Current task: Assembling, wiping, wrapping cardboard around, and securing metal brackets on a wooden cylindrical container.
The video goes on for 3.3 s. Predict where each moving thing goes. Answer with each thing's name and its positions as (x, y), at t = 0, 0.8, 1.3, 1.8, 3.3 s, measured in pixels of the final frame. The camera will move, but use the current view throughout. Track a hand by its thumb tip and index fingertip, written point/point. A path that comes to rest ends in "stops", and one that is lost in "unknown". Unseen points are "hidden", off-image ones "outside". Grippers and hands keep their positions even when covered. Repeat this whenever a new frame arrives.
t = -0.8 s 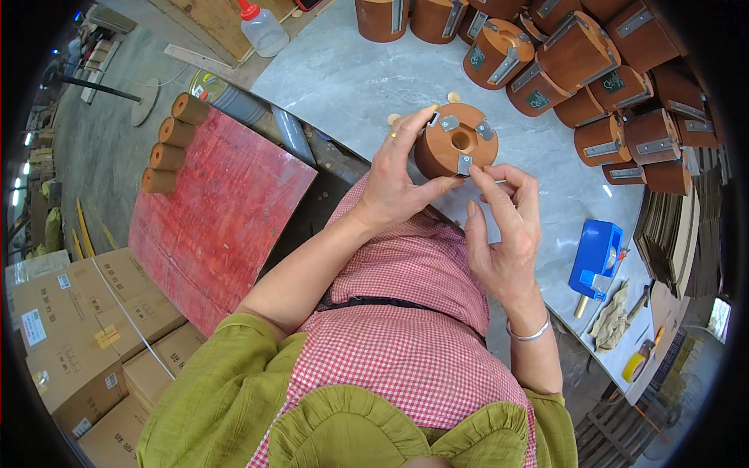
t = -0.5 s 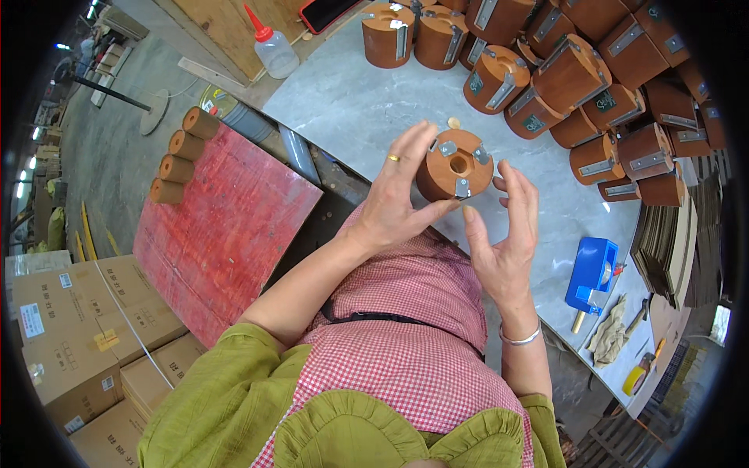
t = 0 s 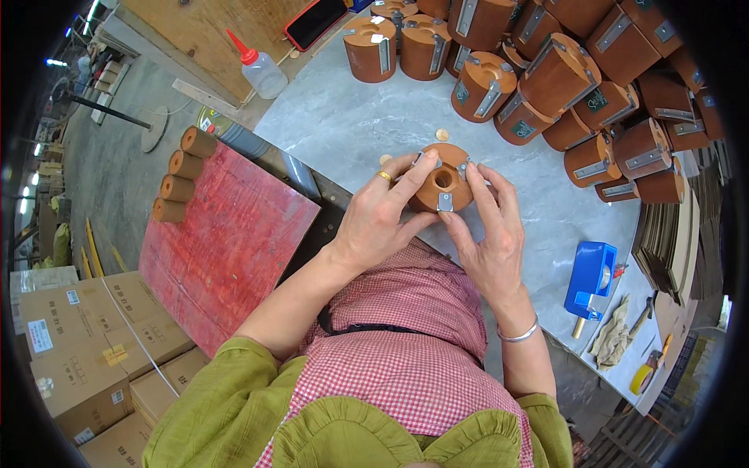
brown wooden cylinder with metal brackets: (441, 179) (462, 194) (424, 206) (485, 230) (431, 245)
off-white wiping cloth: (611, 335) (611, 335) (611, 335) (629, 313) (472, 247)
left hand: (428, 217)/(434, 152) (442, 239)/(436, 161) (397, 164)/(443, 175) (472, 179)/(498, 205) (437, 185)/(468, 187)
right hand: (443, 221)/(471, 165) (449, 232)/(485, 189) (617, 292)/(635, 281) (623, 318)/(627, 312) (507, 221)/(518, 200)

